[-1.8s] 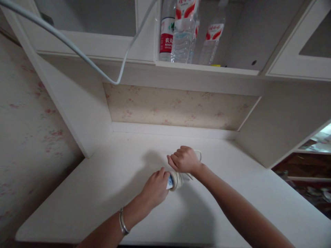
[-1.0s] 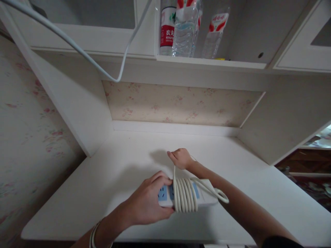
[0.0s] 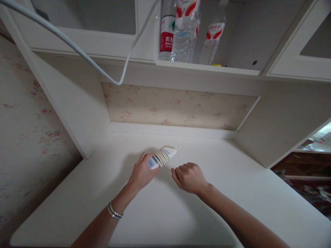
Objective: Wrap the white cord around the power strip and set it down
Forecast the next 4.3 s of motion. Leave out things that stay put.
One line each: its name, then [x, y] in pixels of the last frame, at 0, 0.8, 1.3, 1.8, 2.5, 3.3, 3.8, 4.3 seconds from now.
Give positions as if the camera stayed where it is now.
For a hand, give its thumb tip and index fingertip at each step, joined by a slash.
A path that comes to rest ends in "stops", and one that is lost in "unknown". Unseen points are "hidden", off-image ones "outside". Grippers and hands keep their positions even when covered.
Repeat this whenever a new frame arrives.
white power strip with cord: [162, 158] [167, 171] [183, 200] [167, 176] [156, 163] [154, 165] [156, 163] [171, 158]
left hand: [157, 165]/[155, 155] [162, 181]/[165, 169] [168, 212]/[171, 201] [159, 192]/[159, 171] [152, 172]/[154, 164] [150, 180]/[156, 174] [152, 176]/[152, 164] [169, 178]/[174, 165]
right hand: [174, 170]/[180, 176] [168, 175]/[175, 179] [163, 156]/[170, 159] unknown

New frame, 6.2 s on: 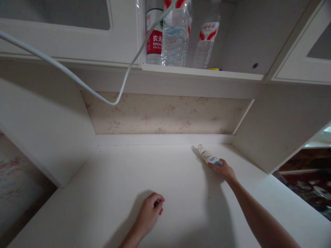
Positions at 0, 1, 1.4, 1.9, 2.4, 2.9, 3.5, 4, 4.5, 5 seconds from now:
left hand: [162, 202]/[164, 203] [156, 189]/[159, 197] [156, 189]/[159, 196] [156, 190]/[159, 199] stops

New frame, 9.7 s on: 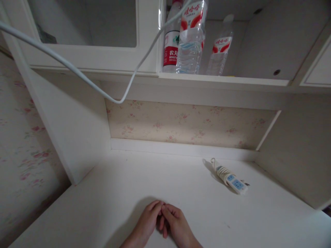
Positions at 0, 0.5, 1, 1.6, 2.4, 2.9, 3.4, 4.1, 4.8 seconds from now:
white power strip with cord: [230, 180] [230, 180] [230, 180] [230, 180] [217, 174] [192, 181] [155, 191] [159, 195] [172, 210]
right hand: [163, 203]/[157, 217] [162, 203]/[157, 217] [163, 204]/[157, 217] [184, 183]/[183, 188] [214, 174]/[213, 162] unknown

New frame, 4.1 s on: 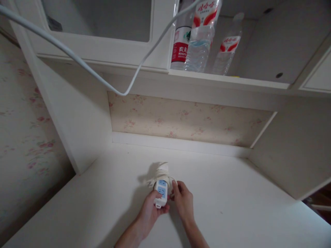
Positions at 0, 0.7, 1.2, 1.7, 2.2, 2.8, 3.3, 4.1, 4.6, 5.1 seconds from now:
white power strip with cord: [162, 185] [175, 197] [163, 184] [168, 188] [177, 206] [165, 187] [165, 187] [170, 197] [165, 193] [156, 182]
left hand: [162, 194]/[165, 191] [161, 206]/[171, 210] [158, 193]/[163, 193] [158, 199]/[166, 201] [159, 217]/[171, 217] [155, 197]/[164, 197] [156, 197]/[164, 197] [157, 205]/[166, 207] [152, 202]/[163, 202] [152, 187]/[158, 188]

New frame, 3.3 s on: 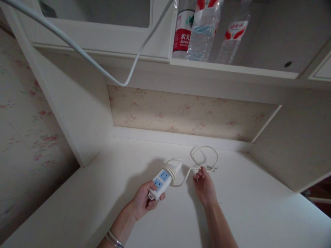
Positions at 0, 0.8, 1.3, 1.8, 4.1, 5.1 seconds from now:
white power strip with cord: [165, 178] [170, 187] [166, 183] [157, 174] [167, 191] [125, 159]
left hand: [157, 187]/[165, 187] [158, 195]/[167, 197] [153, 192]/[164, 192] [153, 178]/[159, 179] [149, 201]/[160, 202] [124, 160]/[126, 164]
right hand: [201, 167]/[200, 168] [197, 168]/[194, 171] [175, 177]/[176, 182] [195, 167]/[192, 167] [182, 172]/[178, 178] [174, 175]/[172, 179]

